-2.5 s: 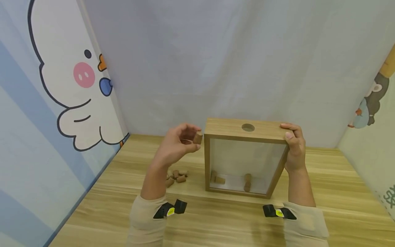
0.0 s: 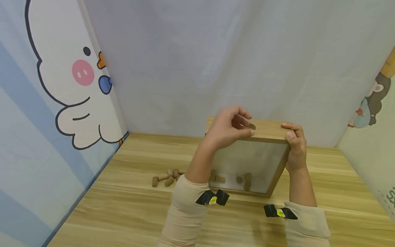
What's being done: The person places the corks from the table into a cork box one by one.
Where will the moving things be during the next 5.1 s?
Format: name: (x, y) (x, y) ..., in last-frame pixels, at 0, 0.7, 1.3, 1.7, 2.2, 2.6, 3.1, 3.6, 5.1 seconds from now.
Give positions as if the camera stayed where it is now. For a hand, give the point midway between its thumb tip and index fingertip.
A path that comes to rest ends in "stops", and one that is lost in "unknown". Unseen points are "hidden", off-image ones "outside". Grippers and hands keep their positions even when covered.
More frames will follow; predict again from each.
brown cork: (155, 182) (155, 182) (155, 182) hidden hidden hidden (153, 181) (160, 180) (215, 116)
left hand: (246, 126) (228, 155) (205, 161) (193, 165) (178, 169) (165, 170) (157, 179) (162, 176) (215, 117)

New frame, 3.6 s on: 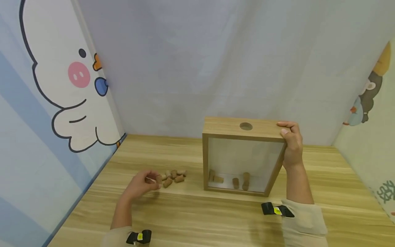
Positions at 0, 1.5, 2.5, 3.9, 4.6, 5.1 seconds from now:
brown cork: (159, 180) (213, 116) (243, 165) hidden hidden hidden
left hand: (160, 177) (212, 117) (240, 118) (185, 170) (167, 176) (161, 178)

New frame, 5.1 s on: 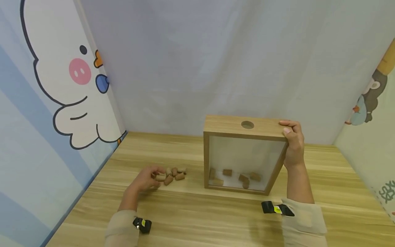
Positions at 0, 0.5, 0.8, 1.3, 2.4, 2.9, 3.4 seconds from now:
pale cork: (160, 178) (159, 178) (163, 175) (171, 160) (195, 122) (209, 114) (233, 109)
left hand: (162, 176) (160, 176) (163, 172) (172, 158) (193, 124) (206, 116) (231, 111)

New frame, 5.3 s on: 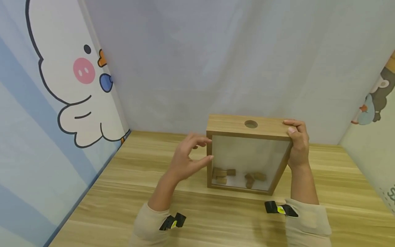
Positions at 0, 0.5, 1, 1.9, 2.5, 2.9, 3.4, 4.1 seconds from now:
brown cork: (172, 179) (172, 179) (172, 179) (172, 179) (170, 181) (172, 178) (181, 168) (189, 148)
left hand: (208, 149) (195, 163) (185, 172) (173, 176) (171, 178) (172, 176) (183, 165) (188, 146)

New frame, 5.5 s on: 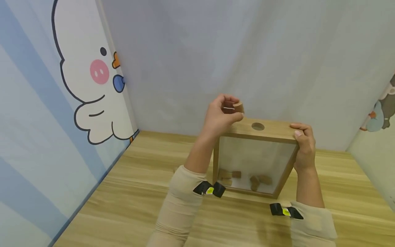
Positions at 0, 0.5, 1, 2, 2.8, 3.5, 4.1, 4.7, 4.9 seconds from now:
brown cork: (239, 108) (256, 114) hidden hidden hidden hidden hidden hidden hidden
left hand: (235, 110) (253, 116) (255, 118) (223, 146) (198, 161) (181, 163) (176, 168) (176, 167) (179, 169)

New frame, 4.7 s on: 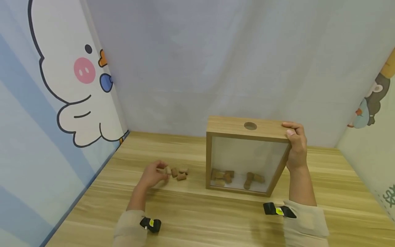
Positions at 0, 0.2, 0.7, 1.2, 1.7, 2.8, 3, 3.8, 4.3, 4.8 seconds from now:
pale cork: (168, 170) (172, 172) (185, 168) (190, 161) (189, 145) (215, 119) (223, 117) (242, 112) (248, 114) hidden
left hand: (168, 168) (172, 170) (184, 166) (190, 158) (189, 143) (213, 121) (220, 119) (239, 115) (245, 116) (247, 120)

